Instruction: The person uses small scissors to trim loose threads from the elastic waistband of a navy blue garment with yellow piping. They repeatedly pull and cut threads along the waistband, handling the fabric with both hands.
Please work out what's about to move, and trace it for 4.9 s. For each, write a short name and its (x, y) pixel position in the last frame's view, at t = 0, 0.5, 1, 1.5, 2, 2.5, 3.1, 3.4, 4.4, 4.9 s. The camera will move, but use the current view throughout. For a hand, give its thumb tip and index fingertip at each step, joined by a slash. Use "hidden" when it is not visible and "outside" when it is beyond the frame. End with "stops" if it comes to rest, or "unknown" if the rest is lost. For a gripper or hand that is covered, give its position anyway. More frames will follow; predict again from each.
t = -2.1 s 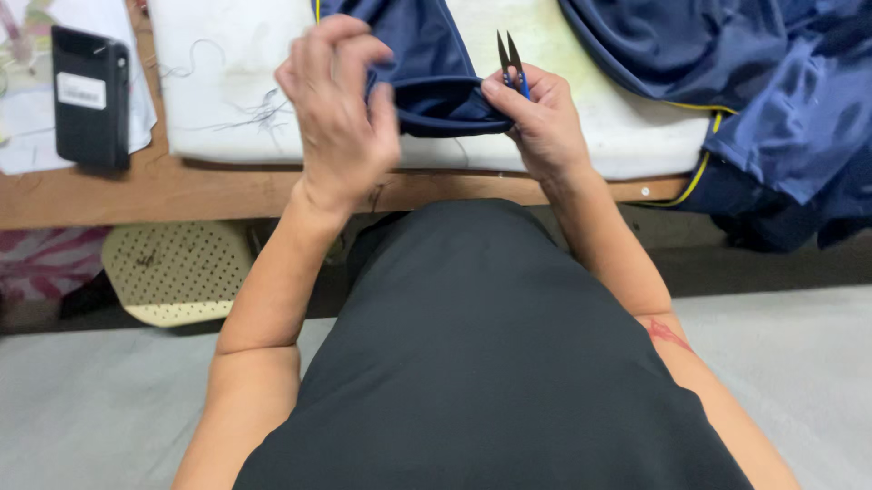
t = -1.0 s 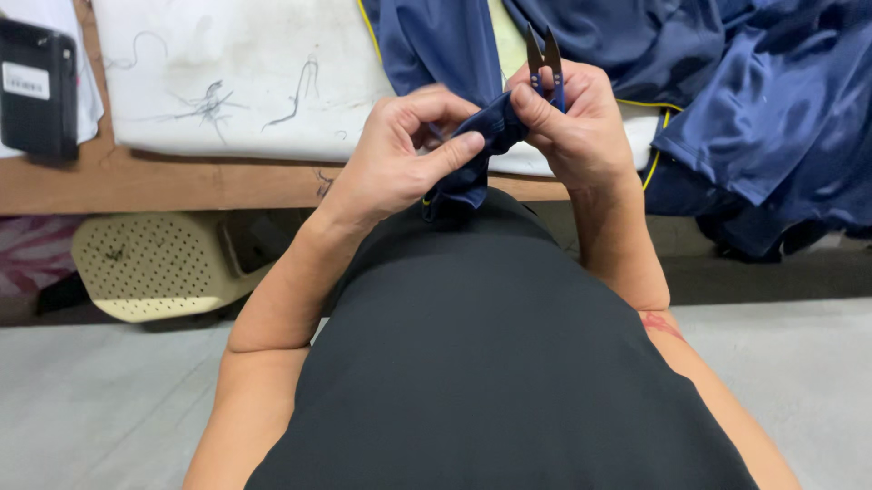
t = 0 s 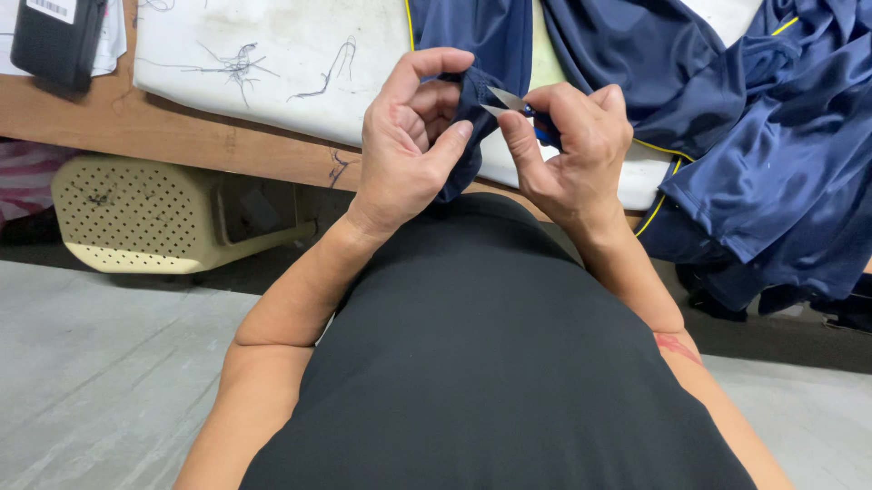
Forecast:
blue-handled thread snips: (525, 112) (515, 115) (505, 115) (528, 108) (504, 95) (496, 113) (486, 118) (501, 94) (501, 58) (601, 105)
navy garment with yellow piping: (477, 68) (477, 67) (483, 55) (474, 74) (458, 58) (468, 70) (466, 72) (458, 74) (446, 79) (456, 90)
left hand: (470, 123)/(466, 57) (469, 125)/(472, 66) (477, 131)/(461, 39) (474, 113)/(459, 68) (472, 106)/(469, 101) (449, 94)/(438, 95) (443, 95)/(432, 101) (434, 107)/(424, 113) (442, 129)/(437, 84) (444, 141)/(407, 54)
right hand: (500, 113)/(527, 115) (489, 113)/(529, 124) (503, 104)/(496, 90) (487, 102)/(501, 109) (472, 97)/(485, 98) (476, 115)/(505, 106) (466, 118)/(490, 113) (496, 93)/(501, 89) (459, 79)/(476, 77) (470, 144)/(487, 73)

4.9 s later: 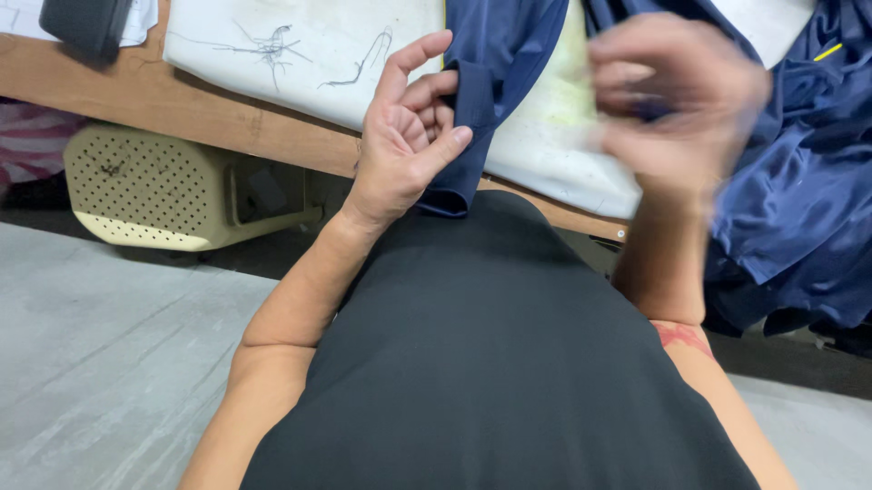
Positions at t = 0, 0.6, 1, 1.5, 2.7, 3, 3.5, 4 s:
blue-handled thread snips: (646, 103) (608, 63) (590, 43) (619, 75) (590, 103) (690, 52) (601, 47) (607, 40)
navy garment with yellow piping: (490, 71) (482, 66) (502, 72) (513, 82) (523, 100) (535, 111) (527, 104) (528, 121)
left hand: (470, 123)/(445, 25) (447, 114)/(456, 85) (443, 128)/(478, 31) (448, 124)/(478, 45) (536, 125)/(541, 63) (528, 104)/(534, 43) (517, 84)/(534, 34) (533, 106)/(529, 94)

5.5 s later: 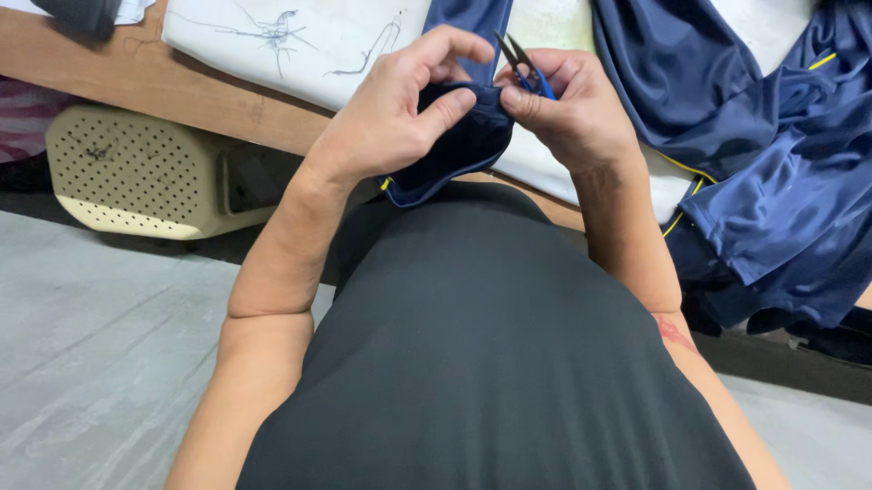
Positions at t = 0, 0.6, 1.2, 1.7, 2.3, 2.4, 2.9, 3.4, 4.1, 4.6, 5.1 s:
blue-handled thread snips: (526, 71) (529, 72) (551, 90) (572, 109) (537, 56) (555, 34) (508, 51) (510, 85) (520, 110) (539, 107) (548, 84)
navy garment with yellow piping: (461, 122) (454, 105) (454, 108) (457, 110) (445, 112) (449, 109) (445, 109) (445, 116) (448, 104) (459, 99) (536, 8)
left hand: (464, 85)/(473, 44) (473, 112)/(475, 75) (457, 74)/(451, 81) (456, 93)/(468, 75) (463, 127)/(462, 95) (461, 116)/(465, 87) (461, 115)/(464, 83) (458, 106)/(463, 68) (471, 111)/(477, 66) (471, 117)/(474, 70) (511, 98)/(531, 37)
right hand: (504, 99)/(500, 87) (488, 76)/(498, 77) (513, 87)/(531, 85) (516, 89)/(533, 94) (504, 72)/(515, 87) (507, 46)/(515, 56) (474, 70)/(484, 82) (466, 88)/(486, 89) (476, 139)/(514, 101) (489, 120)/(519, 99) (527, 84)/(551, 63)

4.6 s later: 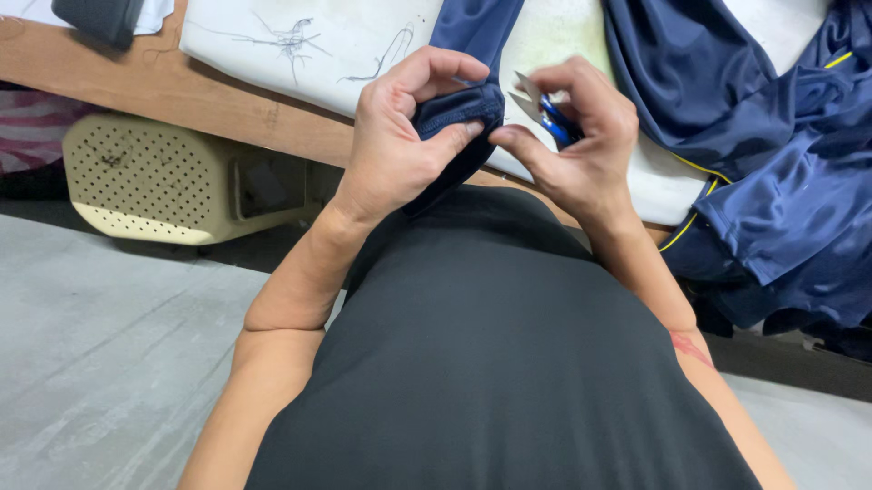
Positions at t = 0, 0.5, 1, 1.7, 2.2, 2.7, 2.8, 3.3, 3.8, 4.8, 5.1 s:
blue-handled thread snips: (546, 113) (557, 89) (688, 68) (746, 49) (617, 83) (625, 67) (585, 92) (577, 85) (606, 83) (618, 79) (664, 50)
navy garment with yellow piping: (466, 103) (546, 14) (561, 71) (554, 85) (542, 83) (533, 106) (530, 105) (532, 108) (530, 112) (534, 93) (555, 91)
left hand: (478, 122)/(482, 75) (519, 104)/(541, 42) (580, 96)/(594, 63) (545, 64)/(578, 20) (564, 94)/(580, 34) (550, 77)/(560, 60) (550, 75)/(562, 57) (553, 80)/(567, 60) (554, 80)/(567, 57) (491, 44)/(518, 13) (482, 57)/(505, 20)
right hand: (496, 124)/(526, 104) (535, 90)/(560, 68) (644, 54)/(637, 73) (698, 21)/(691, 16) (577, 64)/(599, 60) (649, 46)/(630, 64) (615, 77)/(597, 101) (596, 77)/(579, 106) (564, 95)/(590, 67) (595, 74)/(578, 94) (663, 31)/(631, 50)

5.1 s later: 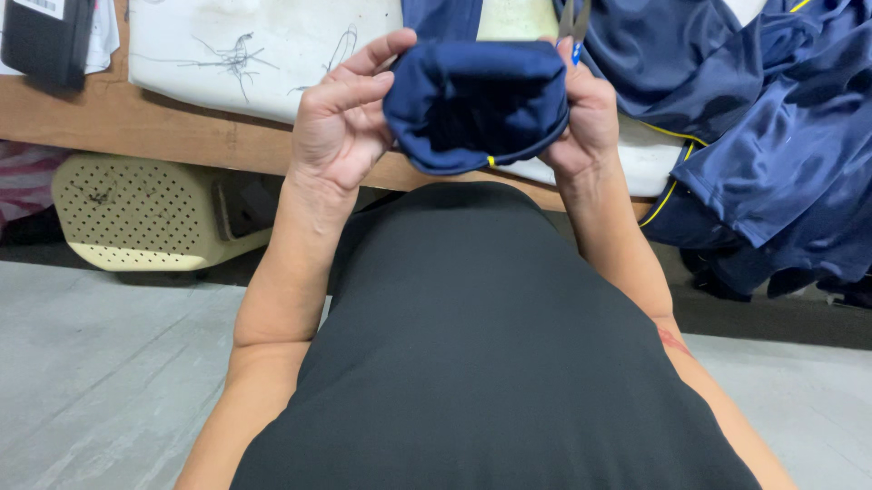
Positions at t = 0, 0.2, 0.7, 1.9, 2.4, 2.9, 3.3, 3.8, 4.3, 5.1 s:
blue-handled thread snips: (574, 35) (604, 31) (603, 68) (519, 117) (503, 112) (500, 114) (595, 61) (749, 164) (801, 164) (563, 121)
navy garment with yellow piping: (474, 95) (489, 75) (485, 64) (476, 57) (473, 62) (461, 62) (469, 69) (615, 148) (550, 118) (476, 83)
left hand: (391, 78)/(410, 37) (429, 99)/(353, 28) (440, 98)/outside (462, 104)/(408, 2) (468, 112)/(415, 7) (476, 114)/(424, 15) (469, 126)/(429, 23) (458, 227)/(504, 187) unknown
right hand: (569, 16)/(539, 42) (591, 4)/(558, 26) (585, 45)/(566, 64) (503, 113)/(521, 104) (491, 111)/(512, 115) (495, 113)/(512, 121) (574, 41)/(564, 54) (672, 193)/(677, 139) (775, 145)/(762, 155) (537, 118)/(538, 107)

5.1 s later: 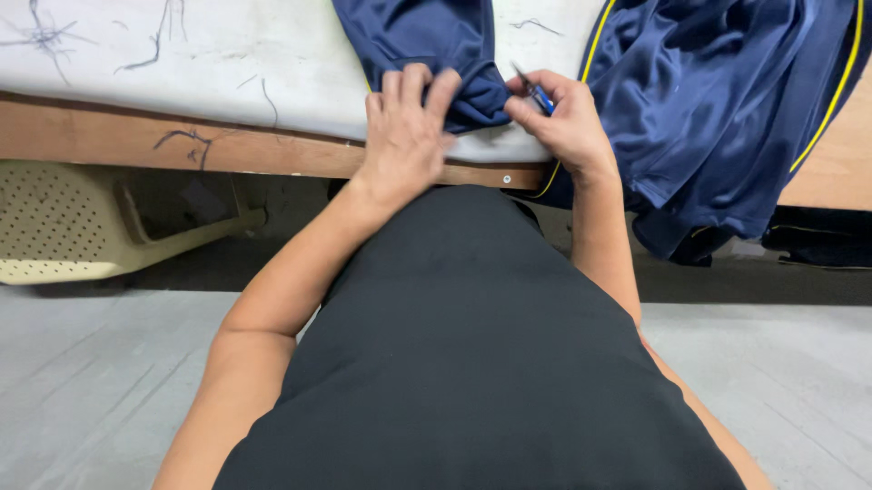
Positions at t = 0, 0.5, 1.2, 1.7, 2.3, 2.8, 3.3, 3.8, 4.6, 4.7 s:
blue-handled thread snips: (537, 93) (531, 52) (542, 43) (520, 91) (727, 60) (559, 54) (512, 81) (528, 86) (504, 97) (517, 88)
navy garment with yellow piping: (443, 57) (452, 94) (441, 85) (432, 97) (447, 90) (444, 88) (437, 75) (442, 73) (440, 92) (439, 91)
left hand: (445, 132)/(445, 73) (453, 123)/(457, 30) (463, 80)/outside (460, 58)/(450, 21) (469, 110)/outside (442, 77)/(450, 25) (451, 80)/(464, 37) (457, 83)/outside (461, 104)/outside (462, 102)/outside
right hand: (509, 91)/(511, 79) (517, 96)/(506, 60) (492, 63)/(500, 45) (468, 62)/(485, 69) (774, 33)/(677, 34) (527, 69)/(530, 22) (478, 79)/(511, 82) (489, 85)/(528, 85) (482, 94)/(525, 105) (488, 92)/(528, 96)

